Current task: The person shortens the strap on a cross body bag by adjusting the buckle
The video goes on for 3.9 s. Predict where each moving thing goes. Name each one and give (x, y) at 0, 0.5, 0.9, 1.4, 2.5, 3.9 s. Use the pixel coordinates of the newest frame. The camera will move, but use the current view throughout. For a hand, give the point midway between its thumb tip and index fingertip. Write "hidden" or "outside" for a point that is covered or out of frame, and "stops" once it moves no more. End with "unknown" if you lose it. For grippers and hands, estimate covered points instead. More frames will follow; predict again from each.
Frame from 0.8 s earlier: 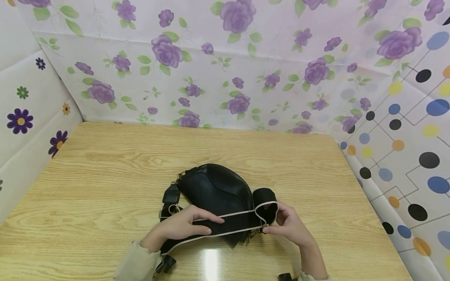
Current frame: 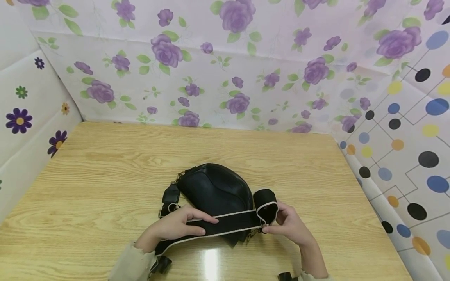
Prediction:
left hand: (209, 224) (205, 225) (203, 225) (200, 225) (201, 228) (219, 235)

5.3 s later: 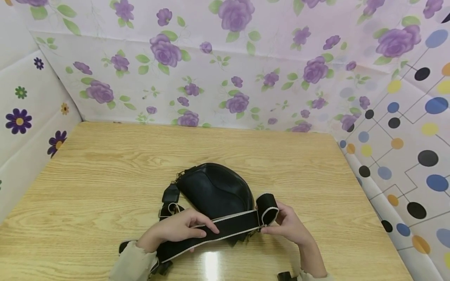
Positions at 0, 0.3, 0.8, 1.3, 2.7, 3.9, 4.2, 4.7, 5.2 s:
black bag strap with white edging: (226, 226) (225, 227) (224, 227) (222, 228) (218, 228) (216, 229) (216, 229) (217, 229) (222, 229)
left hand: (210, 231) (208, 231) (205, 231) (201, 231) (192, 232) (187, 235) (193, 235) (201, 230) (209, 226)

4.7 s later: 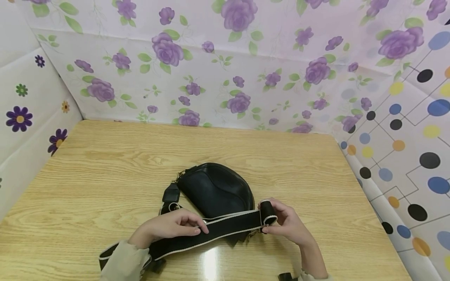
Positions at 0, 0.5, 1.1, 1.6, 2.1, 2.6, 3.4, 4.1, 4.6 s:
black bag strap with white edging: (218, 229) (222, 229) (229, 225) (229, 224) (228, 224) (226, 224) (224, 224) (221, 224) (216, 224)
left hand: (201, 230) (210, 226) (219, 226) (217, 226) unknown

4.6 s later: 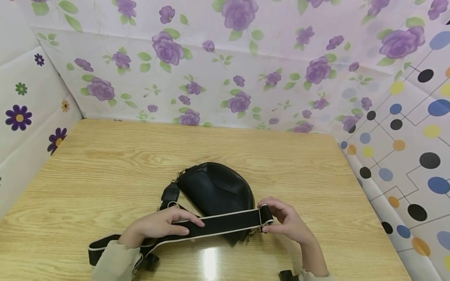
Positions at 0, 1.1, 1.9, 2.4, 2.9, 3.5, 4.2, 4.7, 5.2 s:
black bag strap with white edging: (217, 224) (214, 224) (212, 224) (215, 227) (220, 227) (226, 225) (225, 225) (223, 225) (220, 225)
left hand: (195, 225) (189, 226) (187, 228) (197, 229) (207, 226) (214, 229) (210, 229) (206, 227) (202, 228)

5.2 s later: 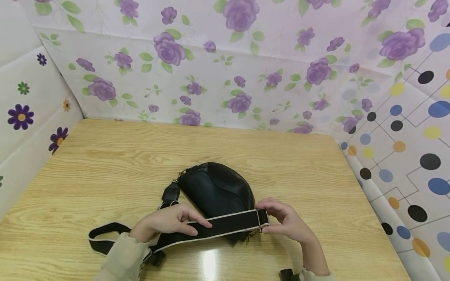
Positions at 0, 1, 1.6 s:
black bag strap with white edging: (221, 225) (212, 234) (202, 246)
left hand: (203, 227) (191, 235) (177, 243)
right hand: (257, 216) (254, 230) (254, 252)

